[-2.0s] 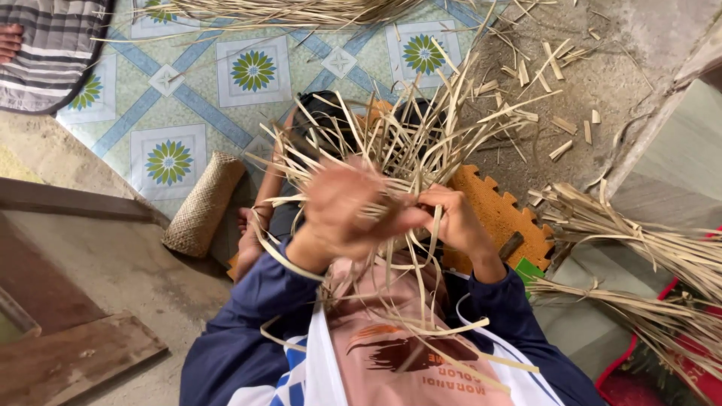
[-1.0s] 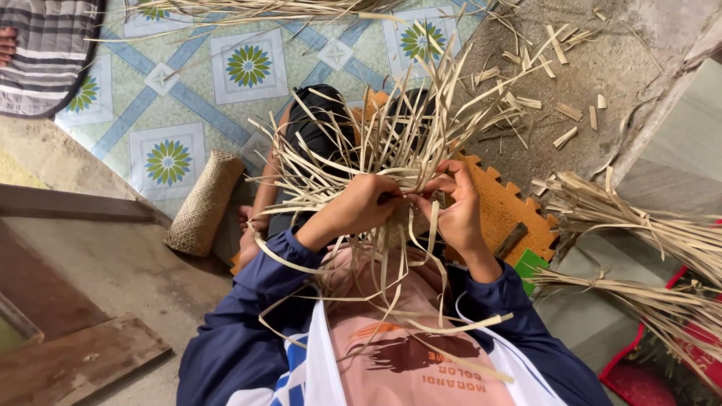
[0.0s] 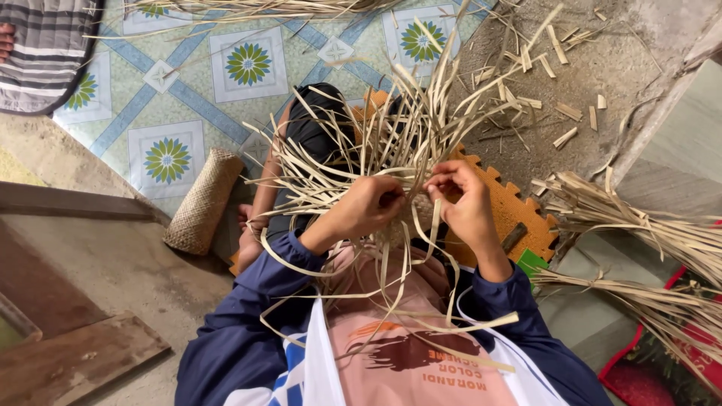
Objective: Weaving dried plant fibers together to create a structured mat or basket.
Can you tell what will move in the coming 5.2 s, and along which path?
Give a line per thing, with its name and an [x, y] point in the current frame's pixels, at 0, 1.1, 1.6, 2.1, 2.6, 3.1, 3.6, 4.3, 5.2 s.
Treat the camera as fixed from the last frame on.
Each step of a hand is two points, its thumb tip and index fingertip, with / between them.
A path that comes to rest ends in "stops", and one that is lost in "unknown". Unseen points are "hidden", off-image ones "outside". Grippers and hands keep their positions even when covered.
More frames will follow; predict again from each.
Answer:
partly woven straw basket with loose strands: [399, 201] [400, 199] [401, 194] [400, 194] [403, 194] [405, 196] [403, 193] [403, 191] [406, 187]
left hand: [403, 205]/[402, 204] [396, 213]/[394, 220] [405, 211]/[402, 205] [407, 212]/[399, 209] [405, 211]/[396, 208] [410, 218]/[408, 210] [406, 207]/[407, 203] [399, 199]/[398, 200] [398, 202]/[392, 191]
right hand: [429, 189]/[435, 175] [401, 233]/[398, 231] [422, 207]/[414, 200] [420, 213]/[415, 205] [422, 199]/[431, 197] [418, 208]/[410, 203] [421, 204]/[420, 196] [407, 196]/[407, 195] [423, 202]/[420, 182]

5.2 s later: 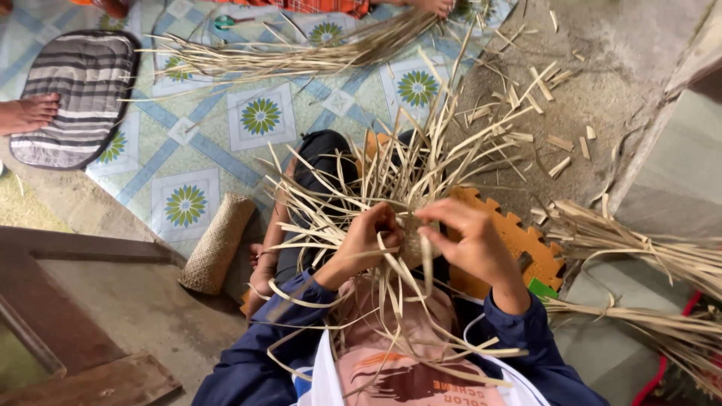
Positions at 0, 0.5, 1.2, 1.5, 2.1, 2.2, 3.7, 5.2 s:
partly woven straw basket with loose strands: [406, 220] [421, 203] [418, 191] [419, 207] [406, 215] [401, 217] [402, 221] [408, 228]
left hand: [402, 235]/[395, 225] [422, 205]/[416, 193] [418, 199]/[403, 178] [414, 205]/[395, 181] [411, 219]/[392, 199] [405, 220]/[387, 200] [403, 233]/[394, 206] [407, 242]/[410, 231]
right hand: [420, 232]/[415, 215] [343, 350]/[292, 308] [338, 380]/[305, 364] [344, 399]/[319, 396] [404, 235]/[413, 226] [408, 230]/[410, 229] [409, 233]/[404, 232] [418, 234]/[416, 226]

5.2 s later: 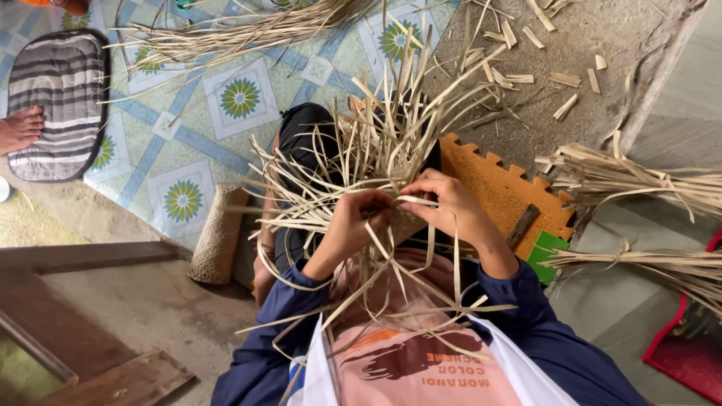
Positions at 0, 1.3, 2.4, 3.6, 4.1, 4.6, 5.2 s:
left hand: [395, 216]/[397, 204] [404, 216]/[395, 189] [399, 220]/[385, 191] [262, 155]/[261, 165] [324, 213]/[305, 220] [393, 203]/[370, 192] [392, 200]/[393, 195]
right hand: [406, 206]/[403, 197] [430, 143]/[444, 100] [448, 203]/[446, 198] [369, 283]/[342, 267] [364, 292]/[342, 270] [404, 203]/[401, 199] [400, 206]/[406, 200]

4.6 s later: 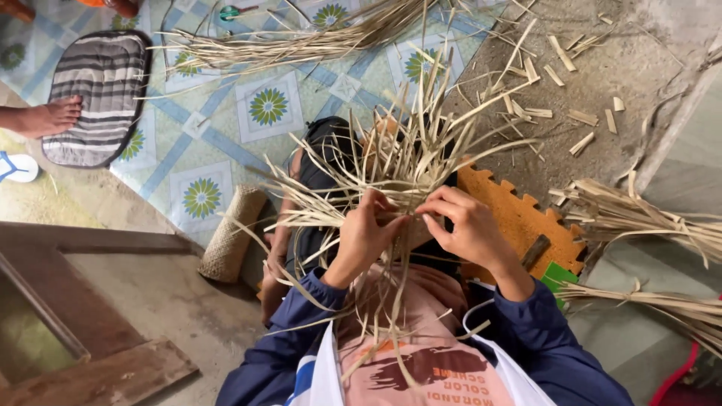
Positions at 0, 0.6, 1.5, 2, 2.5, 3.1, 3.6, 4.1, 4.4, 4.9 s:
left hand: [410, 218]/[388, 205] [410, 215]/[412, 211] [418, 222]/[419, 215] [418, 215]/[417, 211] [408, 212]/[412, 214] [413, 220]/[400, 210] [413, 217]/[404, 204] [408, 214]/[395, 201] [412, 215]/[394, 203] [412, 221]/[397, 194]
right hand: [422, 220]/[419, 215] [417, 223]/[423, 217] [342, 256]/[329, 252] [426, 214]/[423, 207] [412, 210]/[414, 213] [416, 243]/[410, 232] [421, 213]/[417, 213] [422, 217]/[421, 207] [415, 220]/[417, 213] [417, 239]/[411, 238]

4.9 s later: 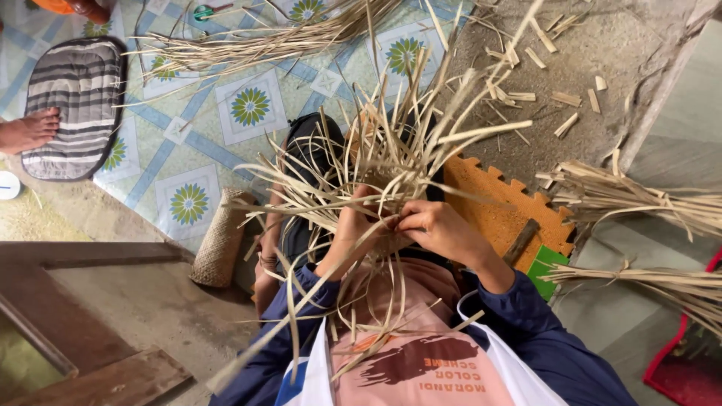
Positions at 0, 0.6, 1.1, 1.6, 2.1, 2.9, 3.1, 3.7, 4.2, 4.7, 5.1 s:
partly woven straw basket with loose strands: [395, 203] [419, 216] [410, 218] [405, 216] [397, 213] [383, 215] [392, 218] [395, 219] stops
left hand: [398, 216]/[382, 190] [400, 217]/[387, 179] [397, 214]/[376, 182] [395, 213]/[371, 185] [404, 220]/[381, 184] [399, 219]/[391, 213] [397, 216]/[392, 211] [397, 223]/[392, 219] [398, 228]/[395, 221] [391, 220]/[389, 212] [392, 219]/[388, 207]
right hand: [404, 233]/[398, 233] [466, 190]/[469, 168] [428, 217]/[424, 214] [418, 223]/[416, 219] [408, 218]/[409, 204] [370, 218]/[365, 216] [399, 211]/[398, 208] [400, 198]/[396, 189] [392, 205]/[404, 197] [400, 231]/[396, 231] [401, 246]/[395, 237]

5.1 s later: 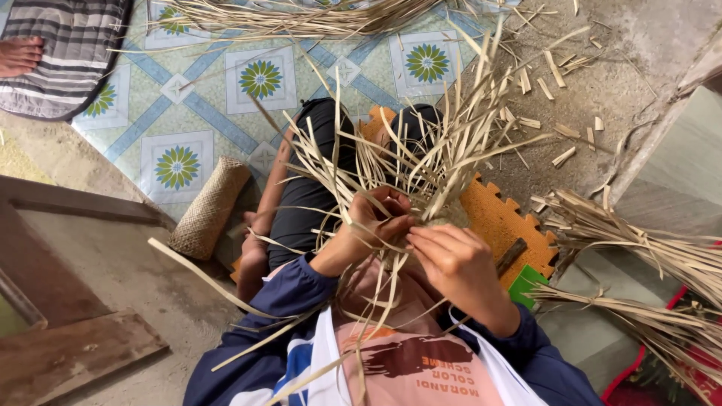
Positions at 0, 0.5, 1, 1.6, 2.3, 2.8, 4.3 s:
left hand: [414, 217]/[409, 205] [414, 213]/[399, 200] [418, 219]/[410, 195] [431, 202]/[414, 189] [422, 214]/[428, 206] [429, 225]/[421, 211] [425, 223]/[425, 220]
right hand: [415, 246]/[410, 237] [410, 229]/[416, 228] [427, 199]/[430, 204] [433, 207]/[440, 197] [434, 203]/[440, 204] [426, 252]/[420, 250] [421, 216]/[417, 203]

